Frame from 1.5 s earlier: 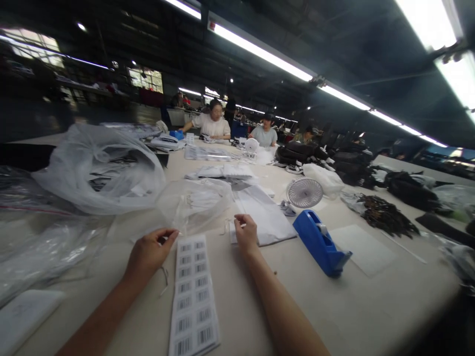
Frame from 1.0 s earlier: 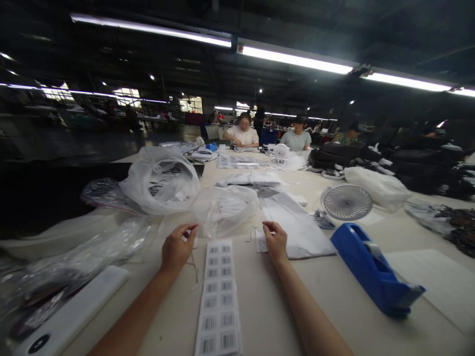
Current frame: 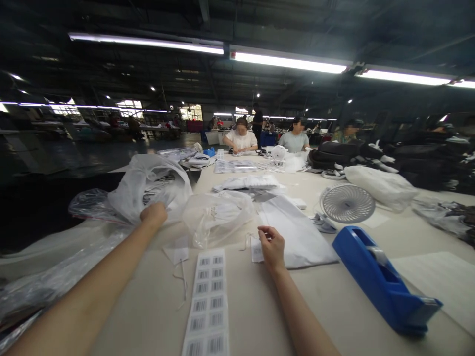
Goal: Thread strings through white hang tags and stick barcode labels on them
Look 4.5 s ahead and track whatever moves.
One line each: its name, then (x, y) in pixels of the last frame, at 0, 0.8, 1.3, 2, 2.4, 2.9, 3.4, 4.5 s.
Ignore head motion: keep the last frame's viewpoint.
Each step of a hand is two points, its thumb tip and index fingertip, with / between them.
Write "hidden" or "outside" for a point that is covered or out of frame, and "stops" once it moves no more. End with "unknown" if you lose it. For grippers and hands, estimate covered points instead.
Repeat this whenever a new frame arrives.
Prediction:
white hang tag set with string: (177, 250) (177, 250) (177, 250) (186, 247) (191, 287) (195, 278) (207, 271) (226, 252)
left hand: (174, 203)/(170, 201) (138, 195)/(137, 200) (151, 203)/(152, 203) (190, 238)/(189, 238) (186, 228)/(187, 232) (196, 244)/(192, 244) (179, 236)/(173, 240) (184, 242)/(182, 239)
right hand: (262, 231)/(259, 230) (261, 230)/(259, 229) (261, 232)/(260, 231) (244, 235)/(242, 230) (189, 301)/(192, 254) (179, 319)/(196, 246) (196, 295)/(197, 255) (229, 253)/(209, 255)

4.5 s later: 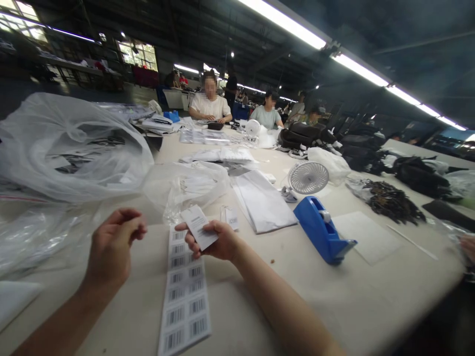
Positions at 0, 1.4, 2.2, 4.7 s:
white hang tag set with string: (199, 226) (184, 219) (172, 236) (171, 253)
left hand: (144, 220)/(141, 217) (179, 227)/(178, 227) (189, 238)/(186, 224) (184, 258)/(184, 274)
right hand: (203, 227)/(179, 231) (196, 221)/(189, 232) (181, 234)/(187, 237) (217, 217)/(213, 218)

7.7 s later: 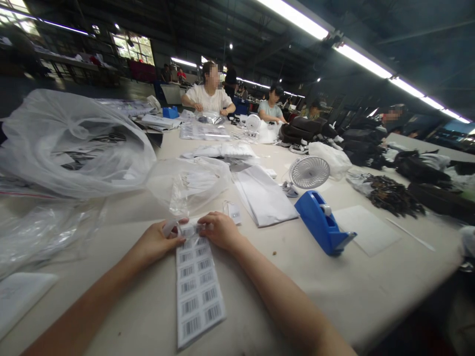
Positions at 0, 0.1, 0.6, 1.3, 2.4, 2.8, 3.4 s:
white hang tag set with string: (171, 228) (170, 228) (172, 230) (169, 227) (176, 251) (179, 252) (180, 250)
barcode label sheet: (197, 276) (199, 276) (200, 278) (220, 275) stops
barcode label sheet: (196, 286) (197, 286) (203, 287) (196, 296) stops
left hand: (188, 239)/(186, 223) (189, 239)/(186, 224) (191, 239)/(183, 237) (187, 235)/(183, 227) (183, 219)/(196, 243) stops
right hand: (201, 233)/(198, 227) (201, 232)/(198, 225) (192, 231)/(184, 225) (208, 214)/(210, 214) (181, 247)/(181, 249) (185, 245)/(184, 248) (182, 246)/(183, 246)

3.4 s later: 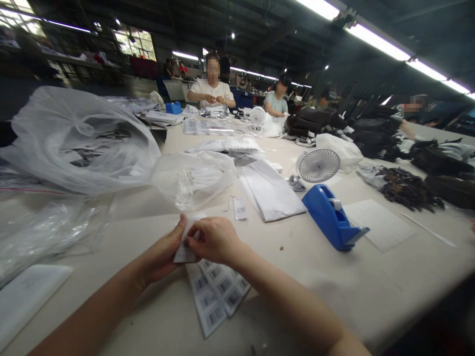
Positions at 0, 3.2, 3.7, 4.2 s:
white hang tag set with string: (186, 244) (226, 184) (227, 186) (229, 190)
right hand: (188, 240)/(189, 240) (226, 189)/(228, 189) (230, 192)/(229, 193) (231, 194)/(229, 196)

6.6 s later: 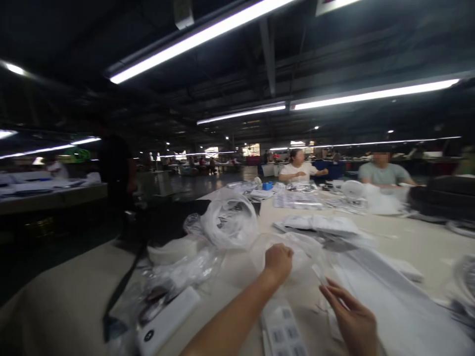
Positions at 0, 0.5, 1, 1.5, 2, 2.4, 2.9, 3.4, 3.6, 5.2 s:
white hang tag set with string: (319, 277) (320, 281) (321, 286) (305, 270) (300, 271) (297, 276) (303, 274) (284, 285) (288, 281) hidden
left hand: (295, 254)/(293, 257) (288, 288)/(283, 291) (291, 288)/(286, 292) (290, 282)/(283, 266) (308, 303)/(303, 292) (307, 302)/(304, 298) (286, 276)/(291, 278) (272, 265)/(279, 264) (276, 269)/(283, 267) unknown

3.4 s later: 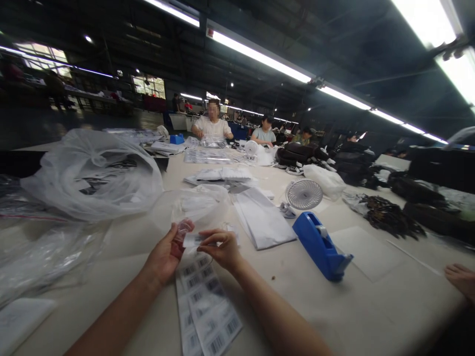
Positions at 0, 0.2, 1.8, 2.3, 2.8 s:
white hang tag set with string: (191, 239) (195, 234) hidden hidden (205, 227)

